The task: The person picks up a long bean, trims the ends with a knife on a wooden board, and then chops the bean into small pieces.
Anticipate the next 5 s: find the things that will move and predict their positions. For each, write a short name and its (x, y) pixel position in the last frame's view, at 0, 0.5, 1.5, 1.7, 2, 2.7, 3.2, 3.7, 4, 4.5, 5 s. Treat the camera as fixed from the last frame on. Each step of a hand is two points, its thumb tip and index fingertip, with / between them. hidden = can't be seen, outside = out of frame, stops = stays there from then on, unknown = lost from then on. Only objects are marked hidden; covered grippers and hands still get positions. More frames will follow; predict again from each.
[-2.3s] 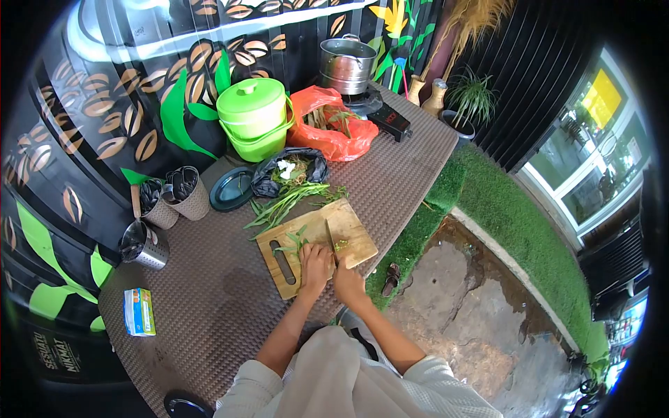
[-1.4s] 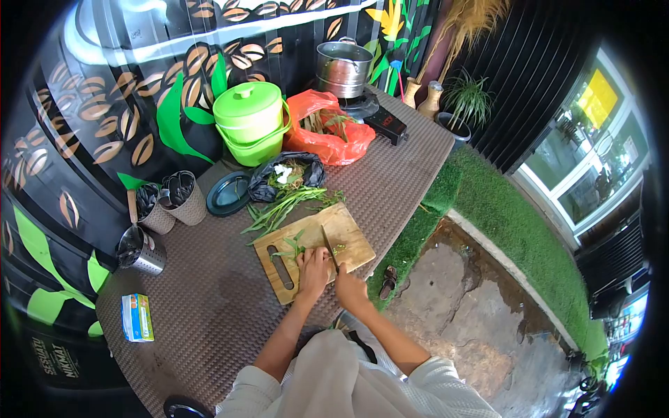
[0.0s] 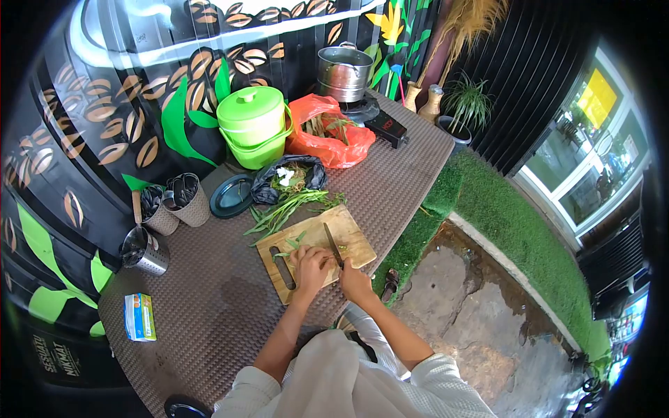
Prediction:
kitchen knife with black handle: (333, 246) (328, 247) (329, 250) (334, 248) (328, 253) (324, 263) (320, 262) (338, 253) (338, 248) (337, 249) (333, 244)
leafy green vegetable stalk: (294, 245) (294, 245) (294, 245) (294, 245) (296, 246) (303, 251) (300, 243) (317, 252) (327, 258) stops
left hand: (330, 257)/(327, 253) (327, 259)/(325, 257) (326, 257)/(326, 256) (324, 256)/(325, 250) (302, 246)/(311, 239) (299, 245)/(298, 244) (293, 244)/(297, 240) (304, 245)/(306, 241) (325, 259)/(326, 254) (331, 258)/(330, 256) (332, 259)/(330, 258)
right hand: (340, 269)/(349, 264) (335, 277)/(344, 269) (335, 278)/(344, 272) (338, 274)/(348, 269) (334, 278)/(343, 273) (330, 287)/(339, 285) (326, 286)/(335, 282) (344, 277)/(353, 271) (349, 269)/(356, 264) (347, 270)/(355, 265) (341, 270)/(348, 263)

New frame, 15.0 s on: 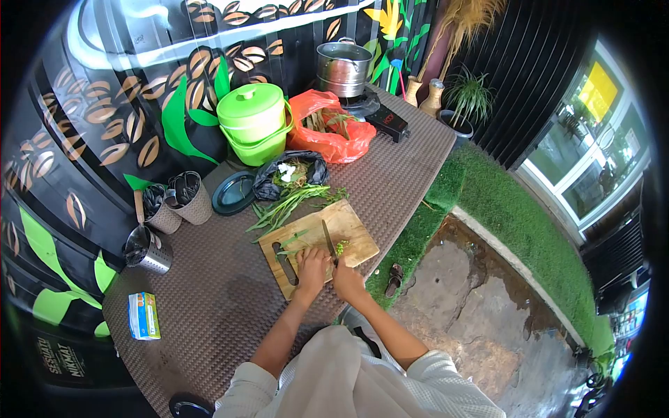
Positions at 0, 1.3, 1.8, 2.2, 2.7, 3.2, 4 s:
thin green vegetable stalk: (292, 238) (292, 238) (292, 238) (292, 238) (302, 238) (314, 238) (324, 255)
left hand: (327, 255)/(326, 254) (323, 256)/(322, 253) (322, 256)/(320, 253) (321, 255)/(318, 253) (299, 239)/(305, 235) (313, 238)/(314, 237) (327, 255)/(327, 253)

